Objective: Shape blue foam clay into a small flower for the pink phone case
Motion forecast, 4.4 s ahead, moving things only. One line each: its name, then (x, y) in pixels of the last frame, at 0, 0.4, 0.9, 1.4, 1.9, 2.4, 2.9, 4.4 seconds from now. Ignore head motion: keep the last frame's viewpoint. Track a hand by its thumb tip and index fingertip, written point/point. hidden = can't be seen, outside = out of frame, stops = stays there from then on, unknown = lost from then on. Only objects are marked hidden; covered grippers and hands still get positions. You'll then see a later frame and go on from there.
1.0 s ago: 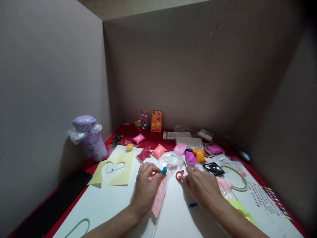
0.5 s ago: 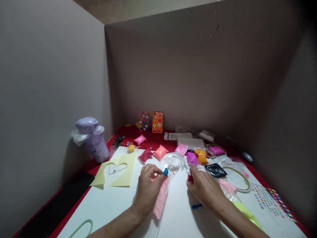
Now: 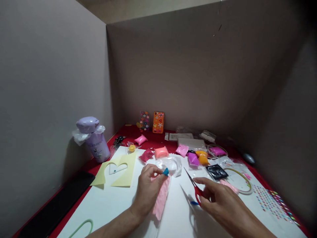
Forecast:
red-handled scissors: (196, 188) (187, 197) (185, 197) (183, 195) (183, 195) (185, 195) (193, 186) hidden
right hand: (201, 194)/(193, 182) (199, 210)/(185, 197) (197, 206)/(184, 194) (195, 203)/(183, 193) (194, 202)/(182, 193) (198, 203)/(183, 193) (211, 198)/(195, 188) (178, 185)/(172, 178)

